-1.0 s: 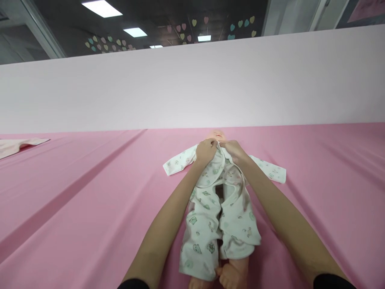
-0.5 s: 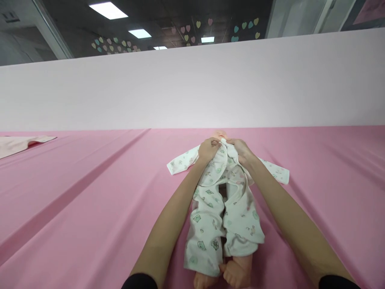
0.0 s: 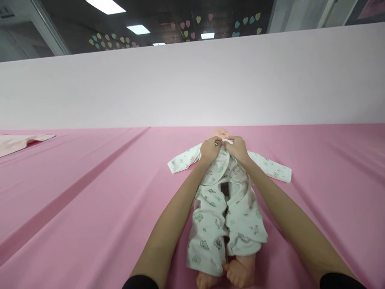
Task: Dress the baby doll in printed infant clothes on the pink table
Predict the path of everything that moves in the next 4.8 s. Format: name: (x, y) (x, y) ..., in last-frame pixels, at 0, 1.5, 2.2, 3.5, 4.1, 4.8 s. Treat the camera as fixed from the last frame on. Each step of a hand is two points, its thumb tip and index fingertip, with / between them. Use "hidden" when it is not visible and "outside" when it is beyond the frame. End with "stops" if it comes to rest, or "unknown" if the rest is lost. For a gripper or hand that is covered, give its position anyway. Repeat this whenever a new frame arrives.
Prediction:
left hand: (220, 143)/(223, 141) (220, 142)/(221, 143) (219, 142)/(218, 132) (226, 150)/(224, 146) stops
right hand: (226, 143)/(222, 141) (222, 143)/(222, 143) (225, 142)/(225, 144) (232, 150)/(231, 152) (233, 155)/(230, 157) (228, 149)/(235, 149)

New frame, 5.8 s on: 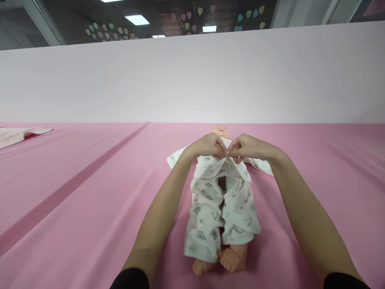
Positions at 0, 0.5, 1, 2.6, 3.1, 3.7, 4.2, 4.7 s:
white printed baby shirt: (222, 159) (221, 160) (221, 160) (221, 161) (221, 179) stops
left hand: (224, 156)/(226, 155) (222, 158)/(225, 148) (219, 161)/(225, 154) (219, 182)/(222, 179) unknown
right hand: (229, 157)/(231, 159) (230, 164)/(224, 163) (226, 162)/(227, 164) (223, 171)/(225, 174) unknown

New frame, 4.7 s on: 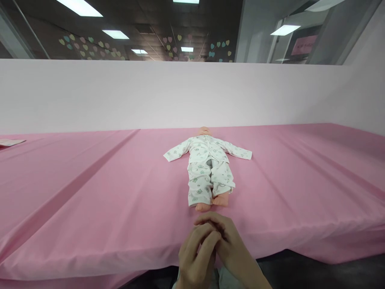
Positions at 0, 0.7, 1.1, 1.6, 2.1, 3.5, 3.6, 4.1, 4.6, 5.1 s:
left hand: (212, 238)/(220, 239) (207, 226)/(212, 228) (210, 229)/(214, 234) (211, 231)/(215, 240) (205, 234)/(207, 243) (218, 207)/(224, 203) (218, 204)/(223, 199) (218, 207)/(221, 208) (218, 207)/(214, 207) (217, 204)/(222, 207)
right hand: (205, 230)/(195, 225) (204, 219)/(199, 222) (206, 217)/(200, 221) (205, 217)/(197, 223) (201, 223)/(192, 231) (221, 185)/(212, 185) (221, 185)/(211, 184) (221, 186)/(214, 184) (220, 187)/(213, 186) (216, 189)/(211, 185)

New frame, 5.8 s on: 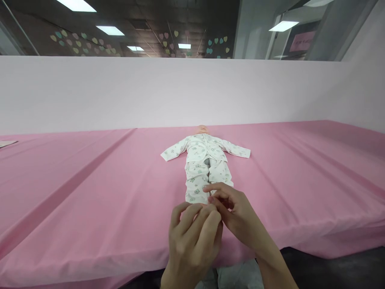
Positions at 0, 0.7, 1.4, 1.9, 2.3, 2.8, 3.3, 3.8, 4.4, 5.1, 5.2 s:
left hand: (212, 209)/(219, 219) (209, 214)/(212, 235) (207, 215)/(208, 236) (210, 216)/(211, 240) (209, 218)/(209, 242) (209, 224)/(208, 246) (207, 237)/(209, 253) (210, 219)/(219, 226) (213, 220)/(222, 224) (215, 220)/(226, 222) (218, 219)/(228, 220)
right hand: (210, 198)/(203, 193) (208, 203)/(201, 202) (212, 213)/(200, 205) (212, 212)/(202, 205) (210, 213)/(206, 215) (214, 212)/(210, 216) (224, 207)/(229, 218) (215, 201)/(222, 209) (215, 186)/(224, 191) (219, 188)/(225, 186) (218, 187)/(225, 183)

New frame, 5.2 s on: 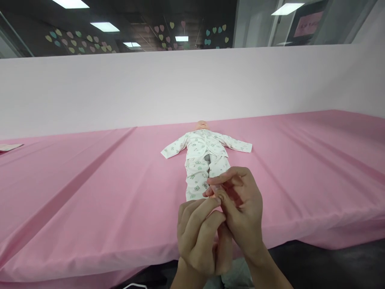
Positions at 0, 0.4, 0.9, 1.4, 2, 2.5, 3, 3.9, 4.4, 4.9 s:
left hand: (215, 219)/(226, 219) (217, 220)/(228, 221) (216, 221)/(227, 220) (222, 231)/(222, 214) (225, 224)/(220, 201) (224, 222)/(224, 202) (227, 225)/(225, 199) unknown
right hand: (215, 185)/(223, 182) (217, 185)/(226, 177) (213, 189)/(221, 180) (219, 178)/(227, 168) (213, 183)/(222, 171) (213, 183)/(222, 172) (215, 183)/(222, 175) unknown

